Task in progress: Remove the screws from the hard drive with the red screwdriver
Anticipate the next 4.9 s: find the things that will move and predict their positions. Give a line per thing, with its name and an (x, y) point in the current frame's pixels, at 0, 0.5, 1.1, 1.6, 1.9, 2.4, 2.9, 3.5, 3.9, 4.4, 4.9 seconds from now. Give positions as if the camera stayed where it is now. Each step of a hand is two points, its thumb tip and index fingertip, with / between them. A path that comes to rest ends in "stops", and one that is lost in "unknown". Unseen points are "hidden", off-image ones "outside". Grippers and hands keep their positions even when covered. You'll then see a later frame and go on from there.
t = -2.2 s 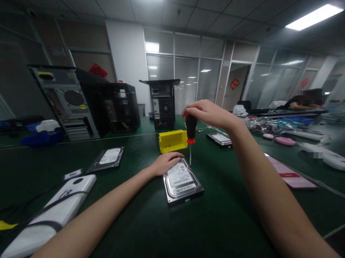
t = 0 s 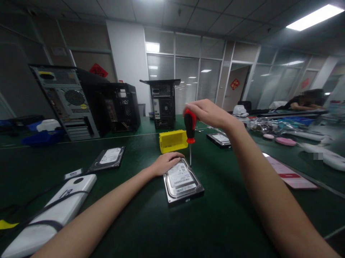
right hand: (185, 107)/(187, 119) (182, 114)/(186, 120) (184, 111)/(182, 114) (182, 112)/(185, 117) (185, 113)/(183, 117) (182, 114)/(188, 117) (183, 115)/(190, 118) (185, 110)/(198, 121) (187, 107)/(183, 115) (190, 111)/(182, 116) (183, 116)/(182, 117)

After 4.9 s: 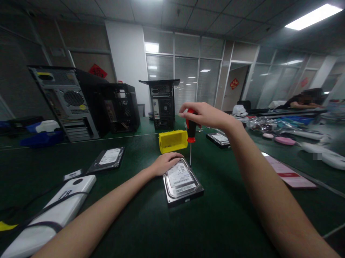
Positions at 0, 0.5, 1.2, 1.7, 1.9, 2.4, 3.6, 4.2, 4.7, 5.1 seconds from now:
red and black screwdriver: (191, 133) (193, 133) (195, 133) (200, 133) stops
yellow plastic bin: (173, 141) (173, 141) (173, 141) (174, 141) (171, 140) (171, 142) (170, 145) (164, 145) stops
left hand: (180, 159)/(184, 157) (180, 158)/(184, 157) (179, 158)/(181, 156) (163, 150)/(165, 146) (160, 152)/(163, 145) (157, 151)/(154, 145) (154, 149)/(159, 143) (165, 149)/(167, 146) (165, 153)/(171, 149) (165, 153)/(171, 149)
right hand: (182, 116)/(181, 117) (188, 116)/(185, 119) (185, 120)/(191, 120) (193, 120)/(197, 122) (193, 120)/(197, 122) (192, 120)/(195, 122) (191, 120)/(195, 121) (190, 119)/(194, 121) stops

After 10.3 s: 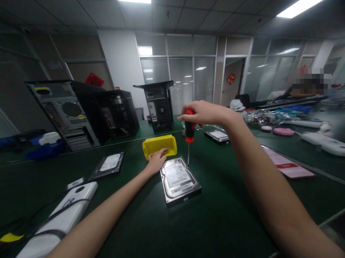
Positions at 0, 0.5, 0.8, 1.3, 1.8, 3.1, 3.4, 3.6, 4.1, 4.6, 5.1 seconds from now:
left hand: (165, 156)/(169, 150) (166, 156)/(171, 153) (165, 155)/(171, 153) (166, 154)/(171, 153) (169, 155)/(175, 153) (170, 154)/(176, 155) unknown

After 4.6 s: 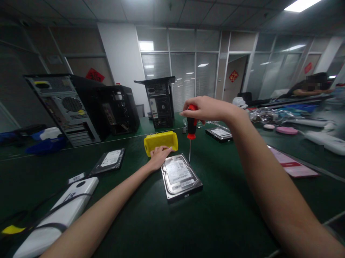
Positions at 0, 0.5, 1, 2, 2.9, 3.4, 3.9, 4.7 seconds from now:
red and black screwdriver: (191, 128) (191, 129) (191, 128) (200, 123) (217, 120) (217, 121) (215, 121) (209, 124)
left hand: (170, 148)/(175, 151) (170, 148)/(174, 153) (173, 155)/(172, 155) (182, 152)/(180, 151) unknown
right hand: (182, 116)/(186, 116) (182, 117)/(185, 116) (182, 115)/(186, 115) (196, 105)/(196, 109) (214, 102)/(212, 105) (213, 104)/(210, 106) (210, 105)/(209, 106) (205, 109)/(204, 110)

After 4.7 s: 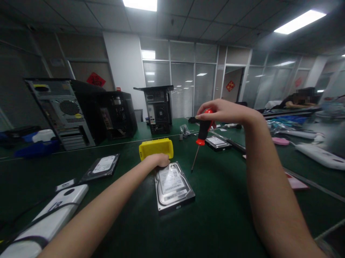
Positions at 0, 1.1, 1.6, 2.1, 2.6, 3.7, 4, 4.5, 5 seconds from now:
red and black screwdriver: (203, 135) (196, 138) (186, 145) (188, 143) (187, 144) (182, 144) stops
silver hard drive: (173, 185) (173, 185) (173, 185) (172, 185) (169, 179) stops
right hand: (198, 120)/(199, 121) (191, 123)/(191, 122) (180, 131)/(181, 128) (183, 129)/(184, 127) (181, 132)/(184, 131) (175, 133)/(177, 132) stops

